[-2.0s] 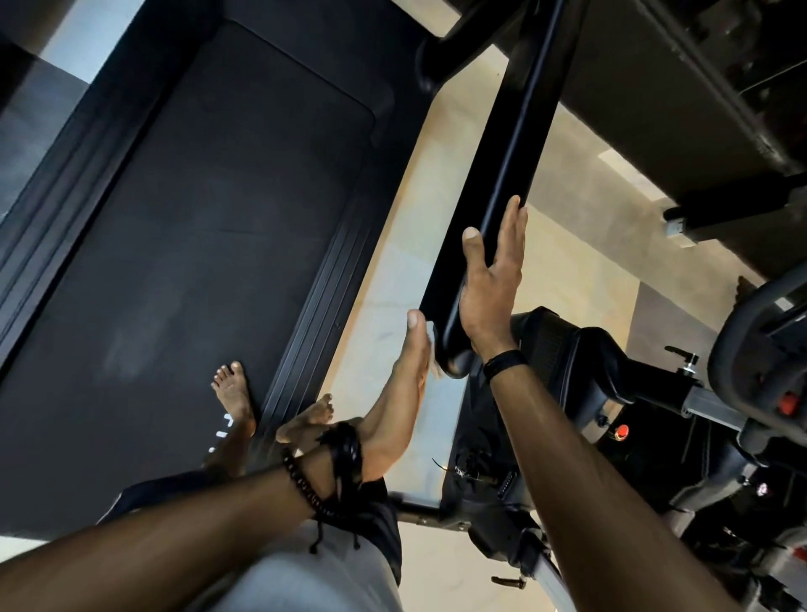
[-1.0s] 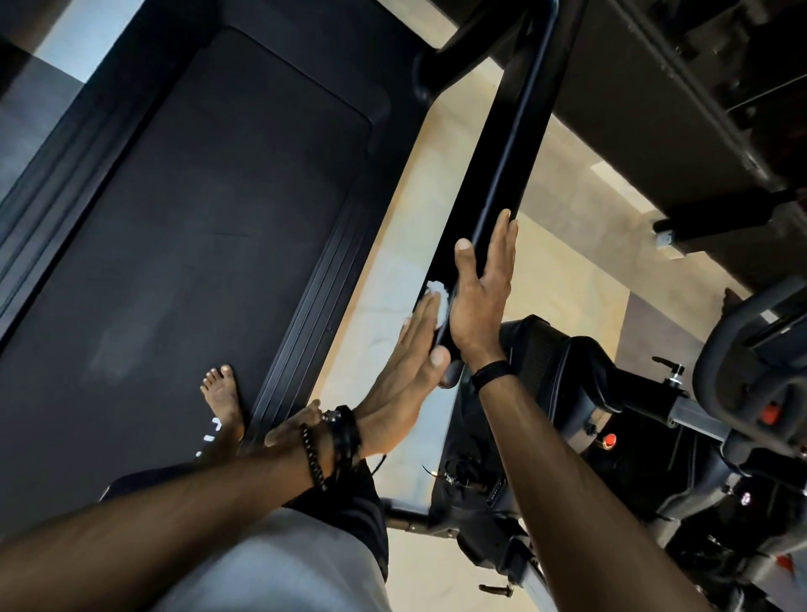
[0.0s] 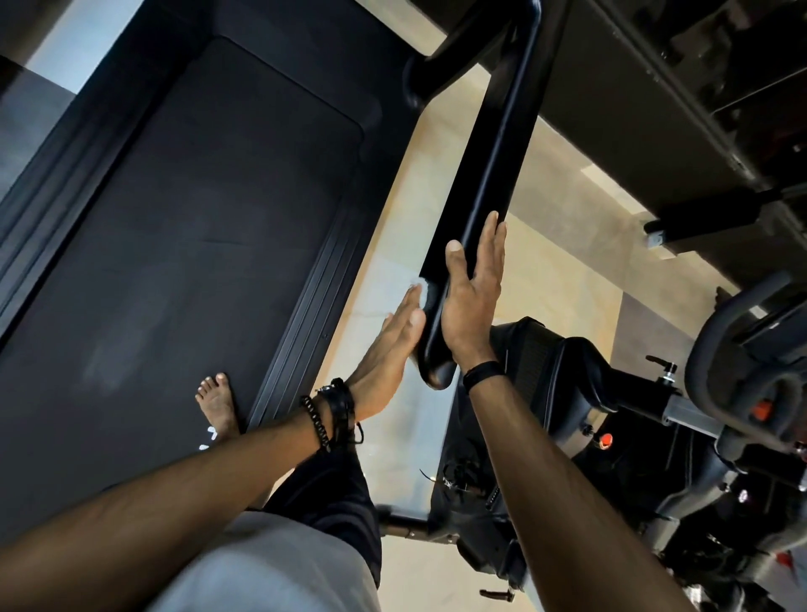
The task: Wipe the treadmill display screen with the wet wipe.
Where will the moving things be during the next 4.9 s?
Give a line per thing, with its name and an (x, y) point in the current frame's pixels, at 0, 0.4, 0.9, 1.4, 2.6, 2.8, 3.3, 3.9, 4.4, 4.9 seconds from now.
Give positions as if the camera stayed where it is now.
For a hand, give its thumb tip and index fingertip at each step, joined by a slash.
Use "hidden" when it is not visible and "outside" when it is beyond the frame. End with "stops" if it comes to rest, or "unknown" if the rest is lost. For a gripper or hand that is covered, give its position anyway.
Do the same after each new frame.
white wet wipe: (421, 291) (429, 286) (437, 285) (420, 288) (425, 274) (438, 262) (427, 248) (443, 235) (451, 221) (455, 208)
left hand: (434, 317)/(424, 286) (441, 311)/(429, 283) (443, 324)/(435, 282) (433, 296)/(419, 278) (437, 299)/(431, 275) (441, 284)/(432, 258) (437, 244)/(437, 243) (457, 244)/(444, 231) (464, 233)/(455, 222) (464, 214)/(458, 208)
right hand: (452, 242)/(494, 215) (453, 241)/(493, 215) (454, 241)/(494, 215) (453, 244)/(494, 215) (467, 184)/(511, 163) (469, 183)/(512, 161) stops

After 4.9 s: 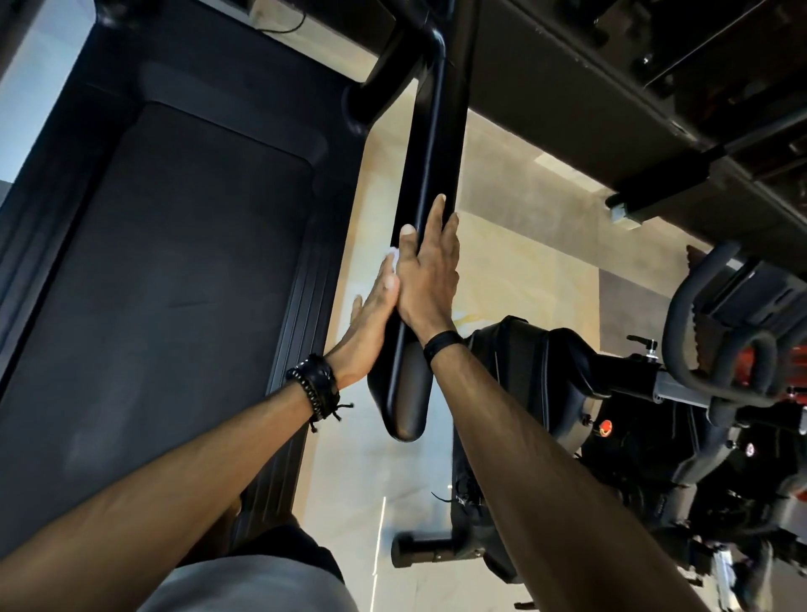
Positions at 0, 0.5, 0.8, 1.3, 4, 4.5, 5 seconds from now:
white wet wipe: (392, 257) (393, 252) (394, 252) (388, 275) hidden (410, 162) (416, 124)
right hand: (408, 227)/(445, 197) (409, 227)/(444, 197) (408, 228)/(443, 198) (409, 228)/(444, 198) (426, 151)/(451, 124) (423, 153)/(445, 127) (433, 155)/(447, 132)

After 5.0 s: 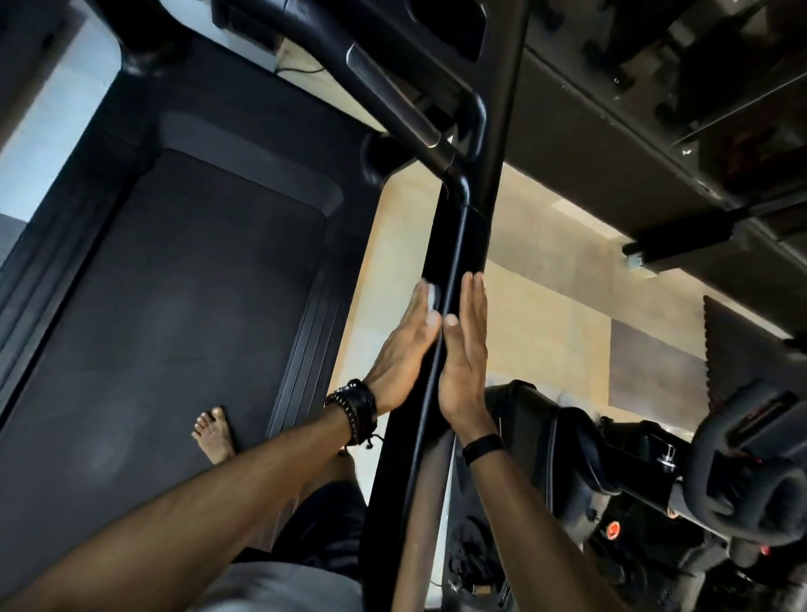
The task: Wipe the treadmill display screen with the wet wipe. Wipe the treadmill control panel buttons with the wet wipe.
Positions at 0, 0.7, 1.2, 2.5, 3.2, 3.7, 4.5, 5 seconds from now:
white wet wipe: (431, 298) (444, 248) (453, 233) outside outside outside hidden hidden
left hand: (449, 301)/(429, 281) (459, 243)/(440, 234) (459, 237)/(450, 257) outside outside unknown
right hand: (449, 314)/(466, 281) (452, 314)/(470, 278) (452, 313)/(470, 278) outside outside outside unknown

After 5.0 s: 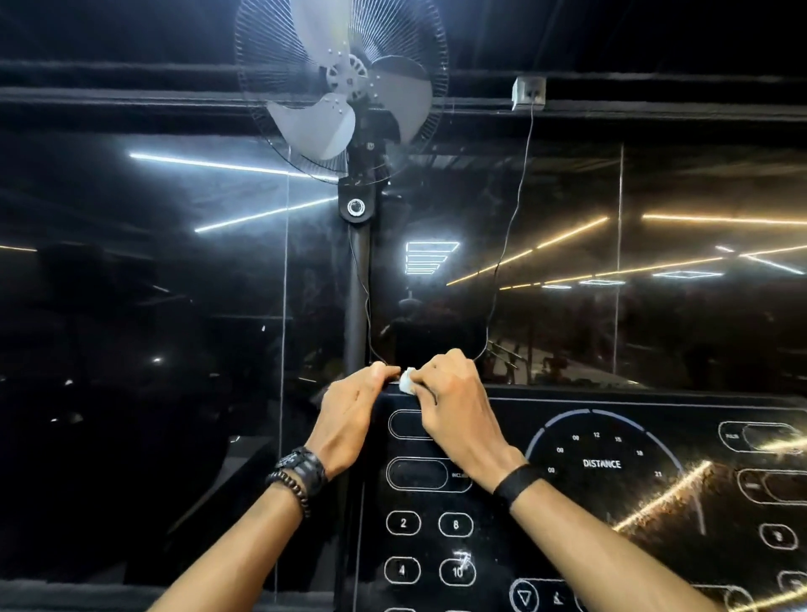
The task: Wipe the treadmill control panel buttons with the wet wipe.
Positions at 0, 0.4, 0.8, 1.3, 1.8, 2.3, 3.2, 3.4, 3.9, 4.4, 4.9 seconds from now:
white wet wipe: (409, 381) (383, 390) (364, 405) (362, 409) (399, 389) (399, 412) (375, 439) (358, 449) (398, 425) (353, 527) (365, 473)
left hand: (378, 363)/(408, 374) (342, 363)/(395, 364) (329, 367)/(386, 359) (328, 365)/(387, 366) (333, 366)/(391, 370) (374, 387)/(396, 376) (337, 364)/(394, 374) stops
right hand: (420, 380)/(414, 386) (390, 398)/(381, 402) (371, 421)/(356, 421) (377, 418)/(361, 418) (408, 395)/(393, 398) (417, 407)/(405, 413) (397, 447)/(380, 447) (380, 465)/(360, 461) (417, 450)/(395, 446) (381, 543)/(354, 544) (397, 474)/(374, 471)

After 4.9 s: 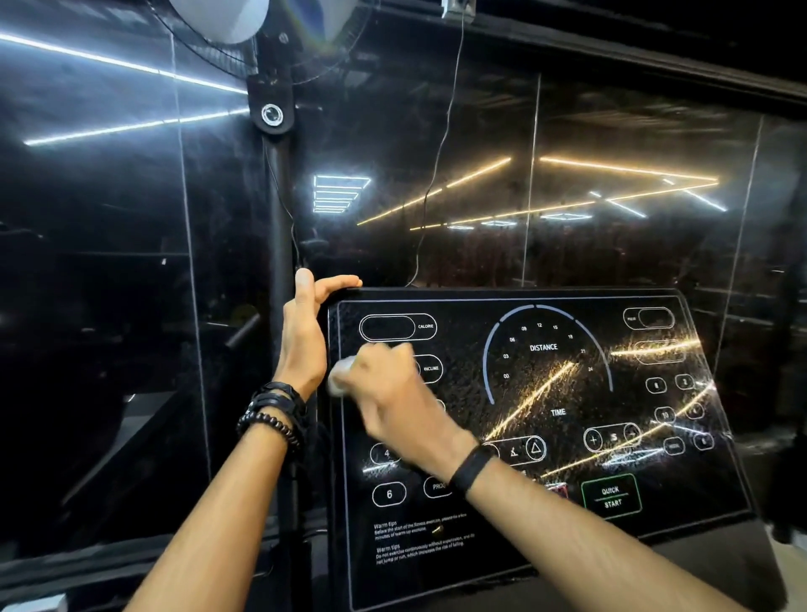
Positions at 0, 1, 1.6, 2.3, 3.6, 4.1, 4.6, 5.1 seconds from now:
white wet wipe: (340, 376) (411, 373) (350, 444) (365, 427) (447, 411) (400, 458) (375, 475) (370, 495)
left hand: (300, 269)/(360, 283) (383, 306)/(370, 292) (394, 305)/(369, 287) (391, 309)/(369, 282) (415, 310)/(375, 292) (419, 312)/(377, 303) (420, 316)/(378, 295) (413, 310)/(377, 295)
right hand: (372, 373)/(349, 373) (435, 373)/(417, 374) (378, 436)/(359, 437) (383, 444)/(361, 438) (444, 433)/(431, 429) (414, 466)/(400, 466) (379, 500)/(358, 497) (385, 503)/(368, 500)

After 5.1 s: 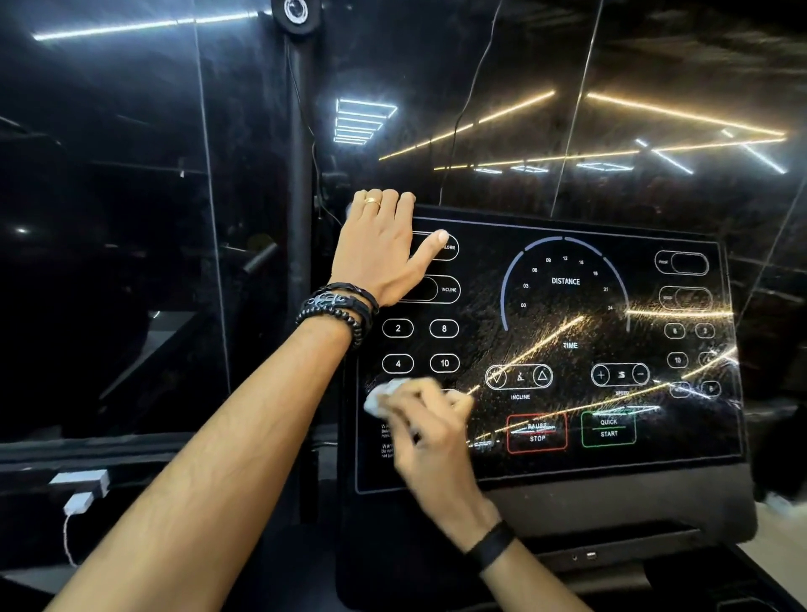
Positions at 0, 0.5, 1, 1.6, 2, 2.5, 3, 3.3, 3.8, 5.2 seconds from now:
white wet wipe: (381, 399) (356, 472) (410, 441) (452, 452) (499, 428) (516, 446) (538, 432) (501, 476) (481, 413) (482, 317)
left hand: (437, 227)/(400, 212) (440, 224)/(401, 218) (440, 232)/(402, 214) (455, 221)/(409, 220) (439, 227)/(408, 228) (449, 223)/(409, 226) (450, 224)/(408, 223) (451, 223)/(408, 224) (451, 221)/(409, 222) (441, 221)/(410, 223)
right hand: (394, 408)/(379, 402) (374, 481)/(349, 486) (415, 453)/(403, 448) (458, 465)/(445, 462) (505, 436)/(496, 431) (509, 465)/(503, 459) (542, 442)/(533, 437) (510, 480)/(499, 476) (496, 424)/(479, 416) (495, 324)/(479, 324)

